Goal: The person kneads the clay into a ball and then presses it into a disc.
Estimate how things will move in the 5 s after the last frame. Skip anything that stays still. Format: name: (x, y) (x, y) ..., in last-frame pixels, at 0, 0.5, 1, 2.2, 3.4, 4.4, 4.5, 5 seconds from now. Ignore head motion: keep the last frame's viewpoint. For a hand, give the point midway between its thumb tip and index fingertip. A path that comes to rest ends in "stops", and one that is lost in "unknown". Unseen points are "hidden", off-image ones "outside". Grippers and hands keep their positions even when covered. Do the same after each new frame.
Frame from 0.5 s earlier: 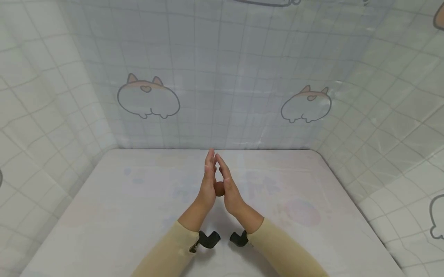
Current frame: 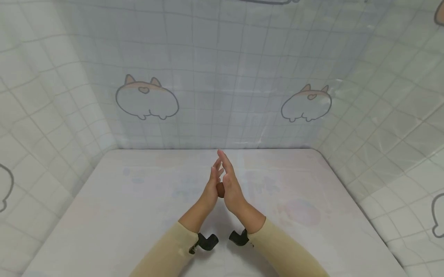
brown clay ball: (221, 189) (227, 186) (227, 181) (225, 186) stops
right hand: (217, 163) (222, 154) (225, 152) (224, 159) (220, 165) (220, 168) (220, 167) (220, 164)

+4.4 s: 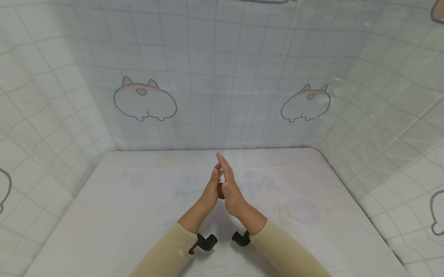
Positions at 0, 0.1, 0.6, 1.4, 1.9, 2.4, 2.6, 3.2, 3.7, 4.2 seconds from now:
brown clay ball: (221, 191) (222, 190) (221, 188) (221, 192) (220, 194) (221, 191) (226, 185) (242, 187) hidden hidden
left hand: (212, 163) (213, 165) (204, 160) (205, 164) (197, 164) (195, 165) (197, 165) (194, 172) (185, 184) (175, 187)
right hand: (216, 170) (216, 169) (217, 166) (219, 167) (216, 170) (216, 168) (220, 164) (221, 176) (240, 181) (250, 181)

